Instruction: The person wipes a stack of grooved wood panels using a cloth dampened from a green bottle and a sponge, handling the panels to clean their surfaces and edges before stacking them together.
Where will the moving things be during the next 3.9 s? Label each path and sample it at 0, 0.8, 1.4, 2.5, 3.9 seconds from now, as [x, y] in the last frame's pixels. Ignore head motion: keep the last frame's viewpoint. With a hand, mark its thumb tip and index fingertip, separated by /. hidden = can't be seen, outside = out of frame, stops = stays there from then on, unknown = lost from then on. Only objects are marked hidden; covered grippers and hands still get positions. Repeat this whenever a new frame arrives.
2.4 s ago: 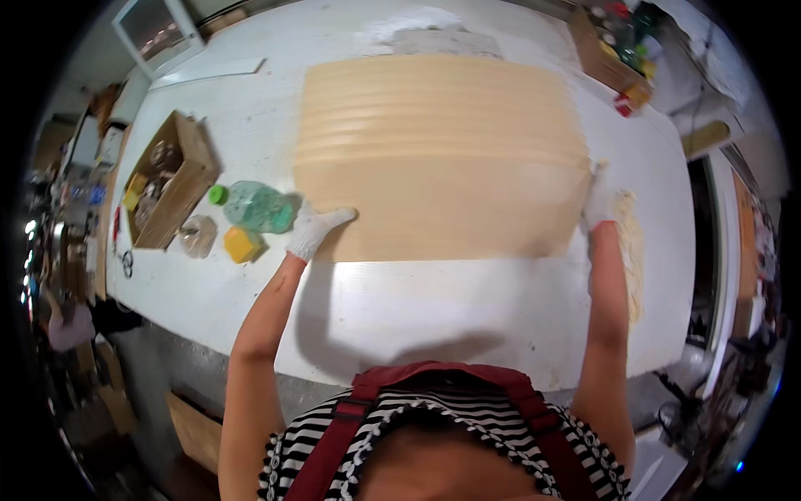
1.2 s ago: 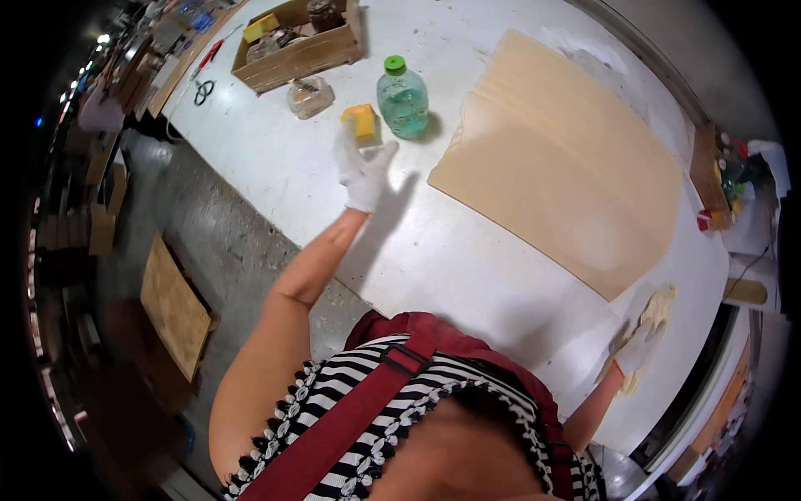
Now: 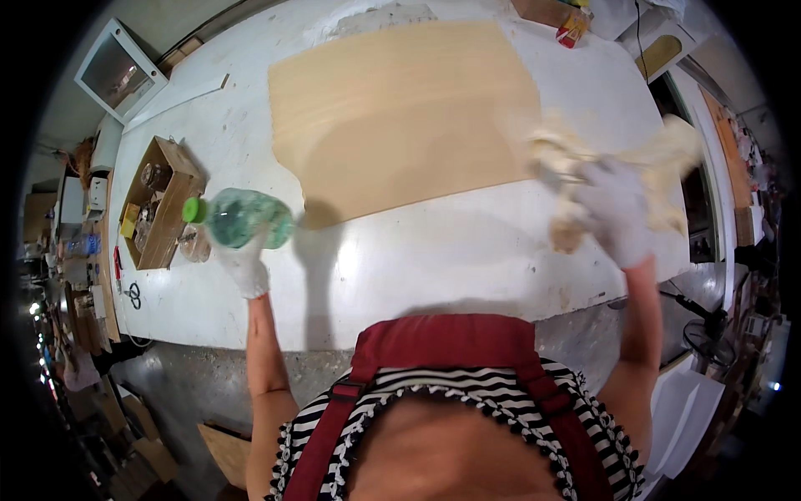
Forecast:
grooved wood panel: [403, 115] [403, 115] [403, 115] [403, 115] [384, 112]
green plastic bottle: [244, 218] [342, 275] [345, 278] [440, 249] [225, 147]
pale yellow cloth: [603, 173] [481, 207] [508, 200] [448, 156] [492, 78]
left hand: [263, 220]/[222, 205] [367, 292]/[318, 251] [370, 287]/[343, 256] [438, 258]/[454, 239] [324, 182]/[269, 163]
right hand: [579, 215]/[577, 194] [478, 239]/[476, 213] [491, 203]/[508, 175] [480, 153]/[460, 143] [458, 62]/[463, 57]

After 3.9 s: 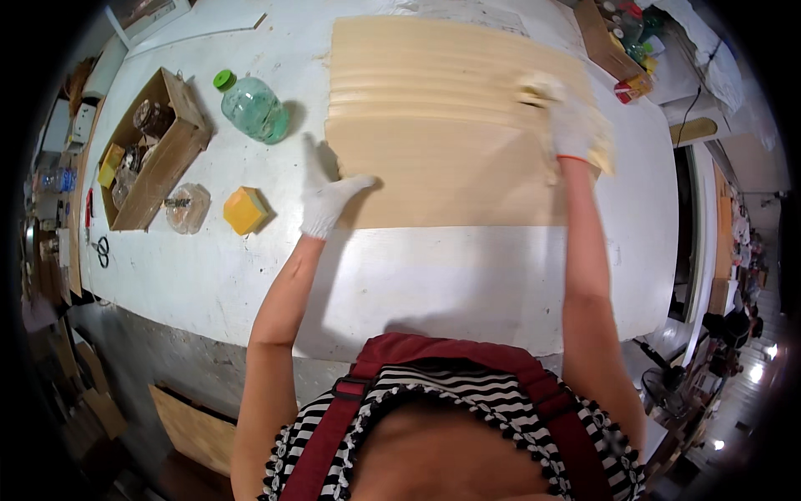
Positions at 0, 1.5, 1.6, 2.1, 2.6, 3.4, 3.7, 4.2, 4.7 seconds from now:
grooved wood panel: [461, 121] [472, 124] [474, 125] [467, 122] [455, 130] [452, 127] [462, 124] [473, 133] [476, 131]
pale yellow cloth: [563, 119] [423, 70] [425, 69] [562, 103] [571, 84] [547, 67] [597, 87] [401, 34] [581, 86]
left hand: [371, 180]/[305, 137] [399, 172]/[371, 136] [398, 171]/[372, 137] [394, 170]/[373, 143] [388, 177]/[373, 153] [388, 180]/[367, 153] [395, 177]/[366, 148] [404, 178]/[353, 132] [385, 180]/[372, 160]
right hand: [544, 94]/[546, 89] [402, 67]/[400, 64] [402, 67]/[400, 63] [526, 78]/[529, 73] [549, 51]/[556, 52] [508, 34]/[515, 37] [595, 62]/[597, 67] [349, 31]/[351, 31] [559, 58]/[561, 50]

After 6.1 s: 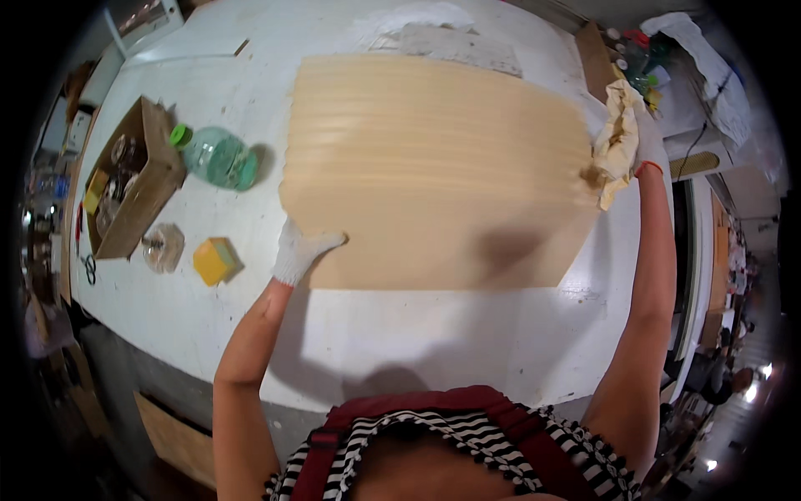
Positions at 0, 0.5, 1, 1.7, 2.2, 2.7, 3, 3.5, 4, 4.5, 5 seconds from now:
grooved wood panel: [441, 173] [462, 171] [453, 174] [457, 177] [446, 178] [440, 172] [448, 183] [447, 177] stops
pale yellow cloth: [616, 140] [366, 92] [619, 179] [325, 142] [622, 202] [346, 145] [491, 167] [558, 191] [607, 223] [594, 219] [490, 171]
left hand: [342, 238]/[330, 213] [352, 231]/[343, 205] [332, 232]/[326, 214] [347, 228]/[338, 205] [341, 227]/[334, 207] [343, 223]/[334, 198] [335, 227]/[323, 201] [326, 221]/[315, 200] [315, 222]/[292, 195] stops
right hand: [591, 105]/[593, 109] [293, 84]/[315, 67] [603, 137]/[608, 132] [283, 122]/[287, 101] [641, 169]/[641, 160] [300, 190]/[301, 160] [466, 166]/[469, 157] [550, 188]/[554, 169] [610, 207]/[611, 198] [595, 191]/[598, 187] [423, 201]/[416, 177]

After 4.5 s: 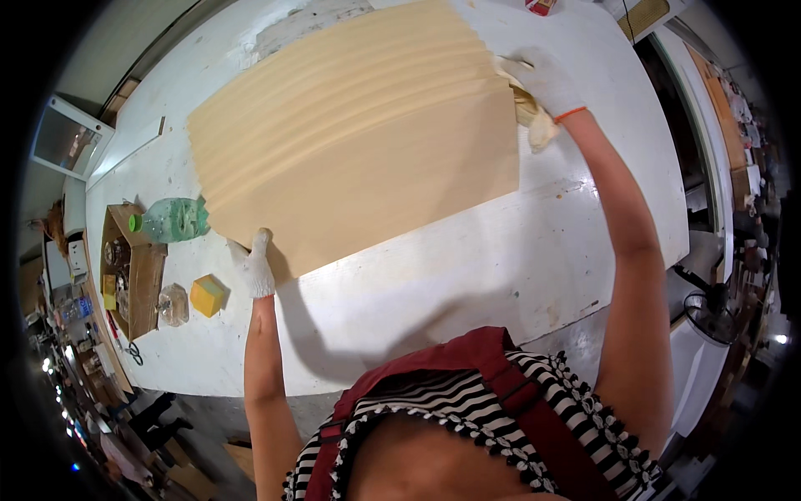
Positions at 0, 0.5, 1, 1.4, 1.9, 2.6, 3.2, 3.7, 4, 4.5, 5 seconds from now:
grooved wood panel: [363, 133] [360, 133] [343, 140] [329, 140] [342, 140] [327, 145] [326, 147] [335, 138] [338, 134] [334, 141] [338, 144]
pale yellow cloth: [528, 105] [359, 116] [561, 85] [366, 131] [277, 175] [311, 172] [427, 117] [232, 215] [414, 97] [413, 95] [378, 96]
left hand: [261, 231]/[237, 220] [263, 230]/[242, 219] [272, 227]/[254, 215] [294, 219]/[255, 198] [292, 223]/[260, 200] [289, 217]/[248, 195] [288, 224]/[242, 200] [300, 222]/[266, 196] [292, 223]/[253, 199] stops
right hand: [511, 76]/[518, 71] [310, 175]/[293, 159] [542, 42]/[536, 38] [318, 117]/[330, 74] [274, 142]/[261, 124] [287, 178]/[261, 158] [421, 118]/[409, 85] [203, 213]/[194, 198] [398, 67]/[402, 53] [364, 81]/[367, 65] [322, 90]/[331, 69]

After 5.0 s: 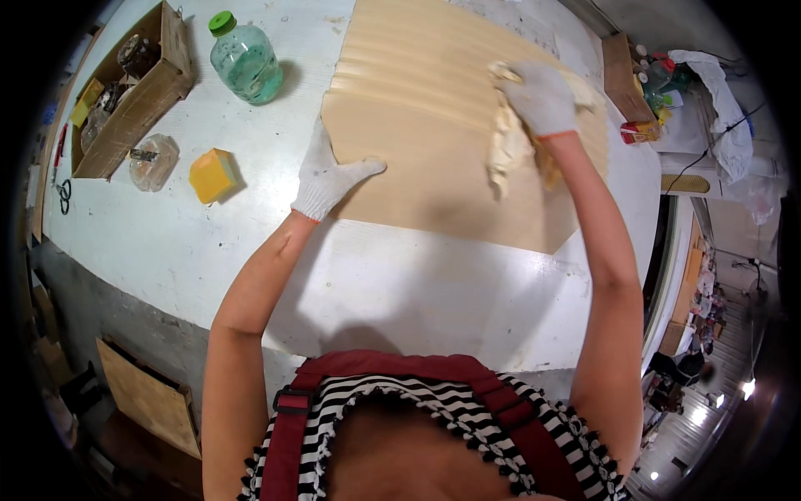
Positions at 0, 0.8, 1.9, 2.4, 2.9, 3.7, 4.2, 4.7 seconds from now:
green plastic bottle: [245, 61] [245, 61] [223, 95] [464, 290] [480, 308] [237, 87] [254, 83] [254, 83]
pale yellow cloth: [526, 123] [517, 122] [566, 206] [510, 226] [516, 214] [527, 114] [545, 105] [547, 106]
left hand: [381, 165]/[347, 114] [377, 162]/[346, 114] [249, 120]/[226, 92] [457, 320]/[457, 264] [462, 299]/[484, 283] [265, 95]/[228, 78] [276, 112]/[226, 109] [382, 156]/[343, 109]
right hand: [492, 80]/[504, 69] [509, 84]/[514, 74] [598, 168]/[584, 158] [523, 169]/[490, 154] [523, 177]/[491, 156] [506, 94]/[493, 78] [516, 89]/[504, 84] [510, 90]/[499, 86]

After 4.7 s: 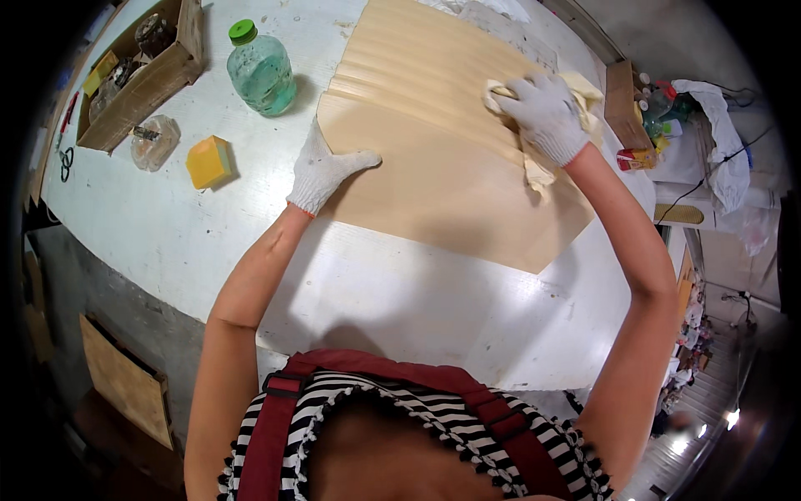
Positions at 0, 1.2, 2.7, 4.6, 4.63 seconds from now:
pale yellow cloth: [543, 125] [552, 95] [448, 56] [373, 89] [380, 88]
left hand: [376, 160]/[344, 110] [375, 160]/[342, 116] [374, 160]/[343, 116] [337, 142]/[340, 118] [324, 130]/[337, 117]
right hand: [508, 107]/[498, 102] [533, 74]/[515, 65] [445, 25]/[448, 21] [313, 81]/[341, 67] [305, 78]/[332, 62]

